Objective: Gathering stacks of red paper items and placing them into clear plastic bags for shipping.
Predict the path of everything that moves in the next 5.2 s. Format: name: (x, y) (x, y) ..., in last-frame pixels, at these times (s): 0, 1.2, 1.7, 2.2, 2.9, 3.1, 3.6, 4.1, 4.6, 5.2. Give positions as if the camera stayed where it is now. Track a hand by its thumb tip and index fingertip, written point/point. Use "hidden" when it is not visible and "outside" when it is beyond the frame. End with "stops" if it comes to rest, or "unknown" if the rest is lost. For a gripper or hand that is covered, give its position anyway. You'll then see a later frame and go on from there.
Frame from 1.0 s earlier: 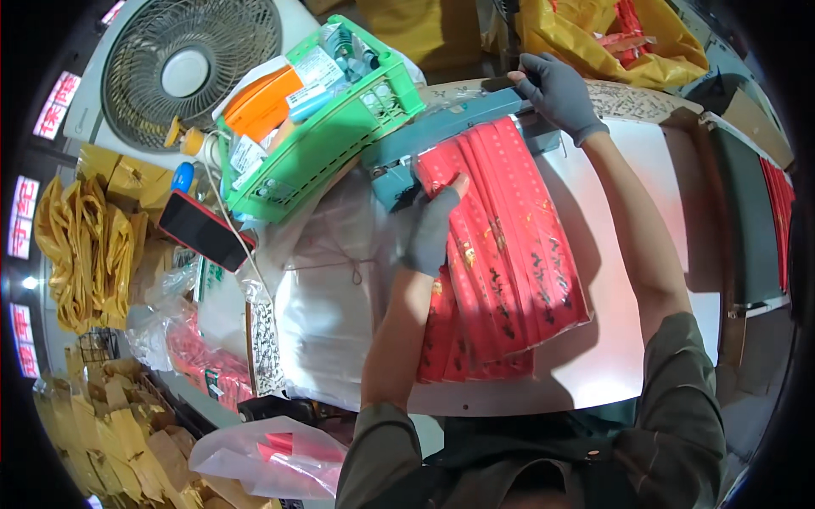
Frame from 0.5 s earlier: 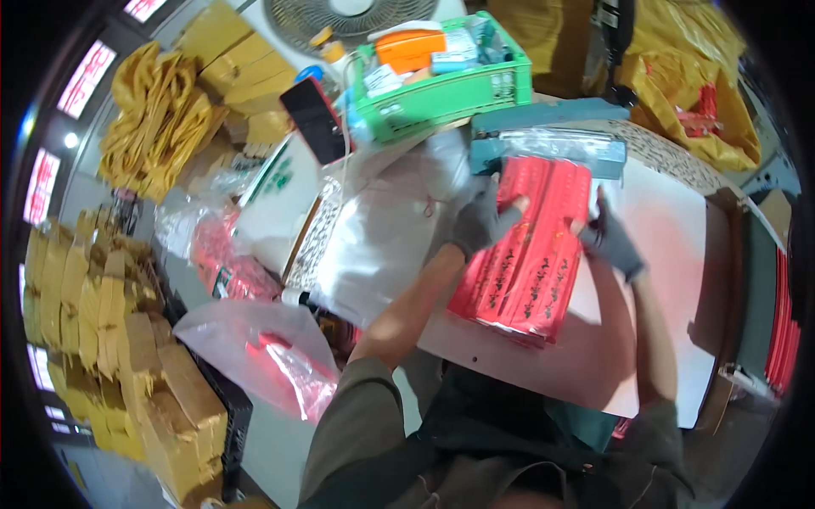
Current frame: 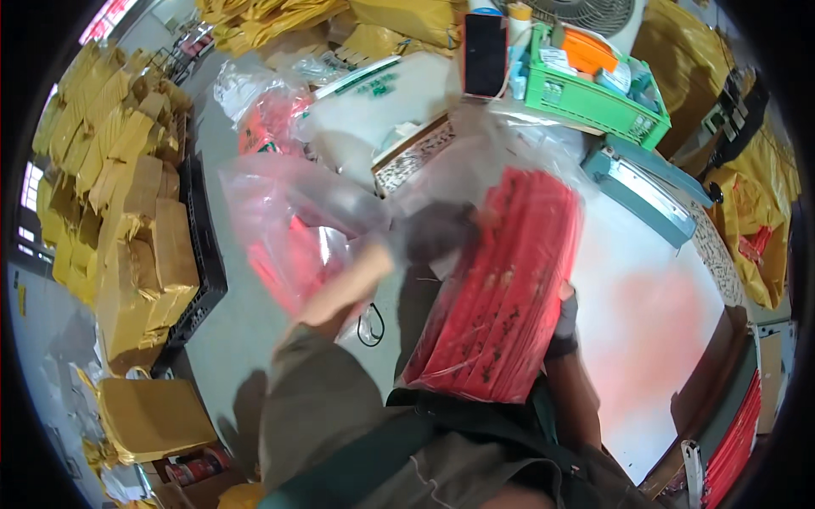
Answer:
clear bag filled with red paper sleeves: (503, 290) (306, 270) hidden hidden hidden hidden hidden hidden hidden hidden
bunch of red paper sleeves: (735, 445) (735, 445) (735, 445) (737, 427) (725, 404) (730, 396) (685, 356) (576, 409) (665, 401) (564, 433)
large translucent plastic sack: (303, 235) (286, 249) (317, 247) stops
left hand: (469, 220)/(466, 219) (207, 216)/(203, 181) (379, 275)/(409, 217) (676, 339)/(690, 314) (684, 331)/(695, 313) (689, 320)/(696, 298) (691, 321)/(691, 289) (557, 408)/(584, 383) (639, 384)/(644, 350) (599, 411)/(618, 372)
right hand: (564, 286)/(545, 263) (296, 269)/(310, 233) (528, 207)/(563, 170) unknown

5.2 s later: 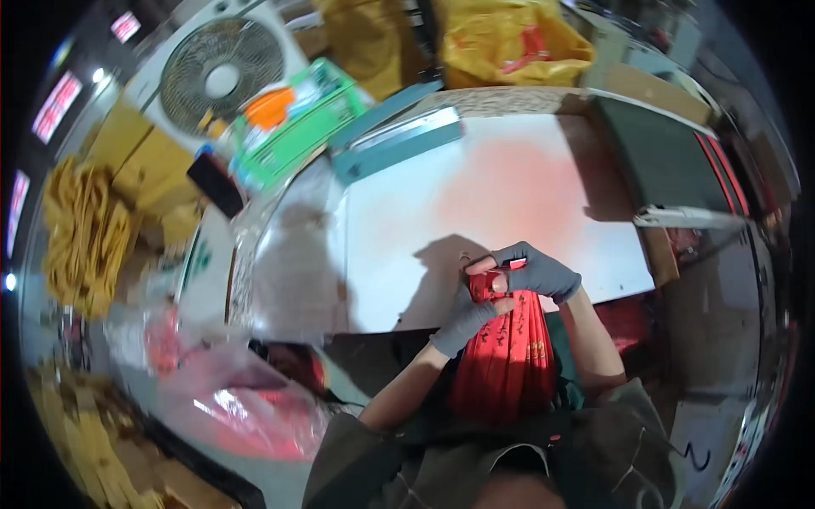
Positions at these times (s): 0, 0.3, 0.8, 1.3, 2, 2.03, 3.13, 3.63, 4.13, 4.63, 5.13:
bunch of red paper sleeves: (506, 346) (475, 346) (468, 346) (467, 342) (469, 347) (466, 349) (473, 329) (480, 245) (433, 221) (436, 191) (435, 193)
clear plastic bag: hidden hidden (301, 275) (302, 275) (305, 276) (303, 280) (458, 302) (476, 215) (425, 215) (437, 197) (426, 198)
teal heat sealer with hinged lever: (392, 137) (392, 137) (392, 137) (392, 137) (392, 137) (392, 137) (392, 137) (392, 137) (392, 137) (377, 126) (375, 142)
left hand: (512, 303)/(501, 264) (337, 279)/(343, 265) (273, 254)/(272, 242) (271, 263)/(272, 259) (288, 252)/(302, 258) (307, 262)/(317, 266) (463, 389)/(442, 388) (432, 205)/(420, 175) (441, 241)/(430, 178) (417, 164)/(415, 160) (400, 168)/(410, 167)
right hand: (493, 289)/(475, 273) (446, 286)/(440, 290) (437, 284)/(438, 288) (436, 280)/(438, 284) (441, 281)/(440, 285) (434, 283)/(432, 286) (506, 368)/(503, 330) (577, 188)/(584, 166) (412, 179)/(442, 152) (406, 74)/(418, 51) (416, 107)/(421, 97)

